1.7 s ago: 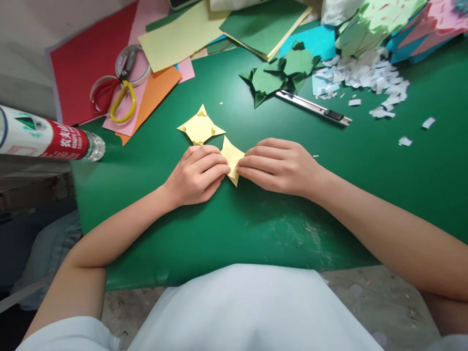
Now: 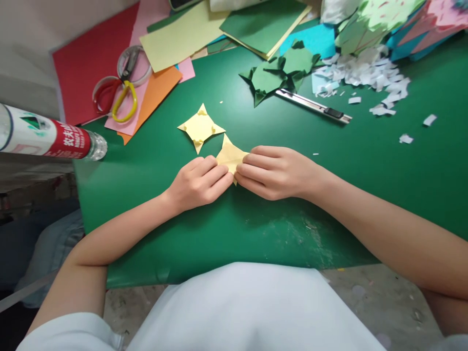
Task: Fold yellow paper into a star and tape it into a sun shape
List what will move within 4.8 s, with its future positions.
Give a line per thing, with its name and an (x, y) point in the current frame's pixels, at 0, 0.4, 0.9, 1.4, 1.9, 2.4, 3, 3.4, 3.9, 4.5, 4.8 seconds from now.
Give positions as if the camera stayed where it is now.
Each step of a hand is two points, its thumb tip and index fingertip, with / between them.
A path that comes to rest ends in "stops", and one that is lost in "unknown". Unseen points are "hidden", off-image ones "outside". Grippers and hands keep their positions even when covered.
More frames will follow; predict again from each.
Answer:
left hand: (227, 172)/(223, 179) (227, 174)/(227, 179) (228, 173)/(227, 177) (229, 173)/(227, 176) (227, 173)/(227, 171) (226, 171)/(231, 165) (224, 172)/(225, 167) (235, 181)/(226, 156) (229, 175)/(235, 153) (230, 176)/(229, 180) (230, 175)/(229, 182)
right hand: (238, 179)/(250, 178) (238, 177)/(244, 178) (238, 171)/(243, 174) (239, 168)/(241, 173) (238, 168)/(238, 170) (237, 167)/(239, 161) (242, 164)/(238, 160) (251, 155)/(237, 160) (247, 162)/(240, 166) (242, 168)/(251, 180) (239, 170)/(246, 181)

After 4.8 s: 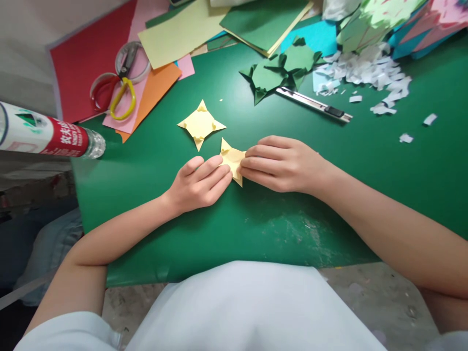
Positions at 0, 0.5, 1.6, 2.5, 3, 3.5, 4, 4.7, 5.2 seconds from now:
left hand: (229, 174)/(229, 181) (229, 175)/(229, 181) (230, 175)/(226, 179) (230, 174)/(223, 178) (228, 173)/(227, 175) (228, 173)/(227, 173) (227, 171)/(230, 167) (230, 174)/(227, 164) (228, 175)/(228, 146)
right hand: (239, 168)/(245, 180) (237, 173)/(245, 182) (239, 176)/(247, 181) (239, 172)/(247, 180) (242, 169)/(245, 178) (239, 169)/(240, 170) (238, 168)/(238, 159) (250, 163)/(239, 162) (255, 150)/(237, 159)

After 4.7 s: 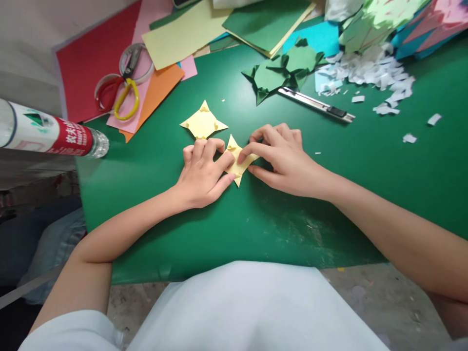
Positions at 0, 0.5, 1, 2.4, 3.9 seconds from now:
left hand: (232, 174)/(229, 164) (230, 174)/(230, 145) (231, 174)/(239, 153) (226, 169)/(232, 172) (228, 181)/(228, 181)
right hand: (252, 163)/(241, 161) (257, 149)/(239, 159) (250, 159)/(248, 162) (246, 172)/(244, 176) (245, 173)/(241, 175)

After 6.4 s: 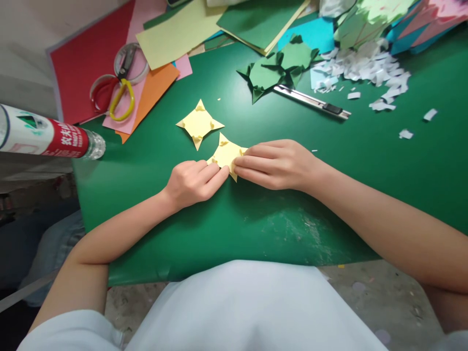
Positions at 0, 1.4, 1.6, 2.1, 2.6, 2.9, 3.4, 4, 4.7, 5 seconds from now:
left hand: (223, 169)/(223, 172) (228, 168)/(223, 174) (226, 167)/(222, 173) (227, 166)/(224, 166) (225, 167)/(224, 165) (224, 167)/(224, 158) (222, 167)/(227, 156) (224, 169)/(228, 155) (220, 170)/(223, 159) (221, 166)/(221, 154)
right hand: (243, 176)/(235, 172) (241, 165)/(246, 171) (240, 165)/(243, 172) (236, 162)/(237, 166) (237, 162)/(237, 165) (236, 161)/(232, 154) (236, 161)/(234, 154) (236, 164)/(233, 154) (244, 162)/(233, 152) (242, 158)/(239, 144)

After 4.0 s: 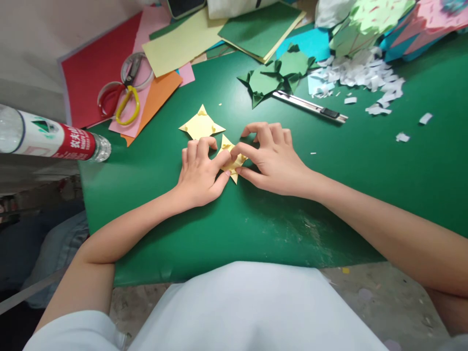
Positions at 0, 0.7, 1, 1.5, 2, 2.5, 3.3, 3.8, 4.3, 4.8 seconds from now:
yellow folded paper star: (231, 159) (233, 158) (233, 157) (234, 153) (234, 152) (234, 148) stops
yellow folded paper star: (201, 127) (201, 127) (201, 127) (201, 127) (205, 128) (221, 122) stops
scissors with red and yellow handles: (127, 91) (127, 91) (127, 91) (127, 91) (127, 91) (127, 91) (107, 77) (252, 164) (249, 177) (254, 173)
white tape roll: (113, 98) (113, 98) (113, 98) (113, 98) (113, 98) (113, 98) (113, 98) (113, 98) (111, 101) (75, 66)
left hand: (226, 171)/(229, 157) (221, 172)/(225, 162) (223, 168)/(223, 157) (223, 168)/(222, 157) (226, 169)/(223, 140) (218, 154)/(215, 129) (128, 96)/(102, 79) (296, 232)/(267, 144) (121, 111)/(119, 106) (107, 92)/(107, 81)
right hand: (237, 166)/(234, 157) (244, 164)/(234, 154) (243, 160)/(240, 147) (241, 166)/(240, 153) (244, 162)/(241, 151) (252, 149)/(245, 145) (256, 140)/(252, 132) (240, 198)/(245, 174) (238, 186)/(251, 177) (238, 184)/(258, 174)

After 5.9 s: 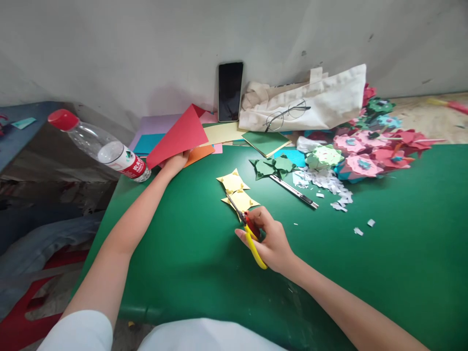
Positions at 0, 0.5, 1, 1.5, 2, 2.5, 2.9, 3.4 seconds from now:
scissors with red and yellow handles: (245, 223) (243, 224) (243, 224) (253, 218) (255, 214) (251, 230) (255, 222) (262, 206)
white tape roll: hidden hidden (179, 143) (199, 148) (215, 201) (233, 259) (238, 251) (243, 248)
red paper sheet: (179, 137) (174, 132) (167, 125) (157, 132) stops
left hand: (191, 146)/(192, 143) (190, 148)/(190, 144) (188, 145)/(189, 142) (194, 155)/(203, 150) (215, 217)/(222, 197) (231, 251)/(248, 252) (224, 234)/(244, 234) (227, 243)/(237, 245)
right hand: (236, 229)/(250, 226) (236, 232)/(249, 227) (235, 231)/(248, 227) (243, 223)/(258, 221) (246, 222)/(266, 217) (239, 240)/(253, 227) (240, 231)/(256, 218) (246, 215)/(263, 211)

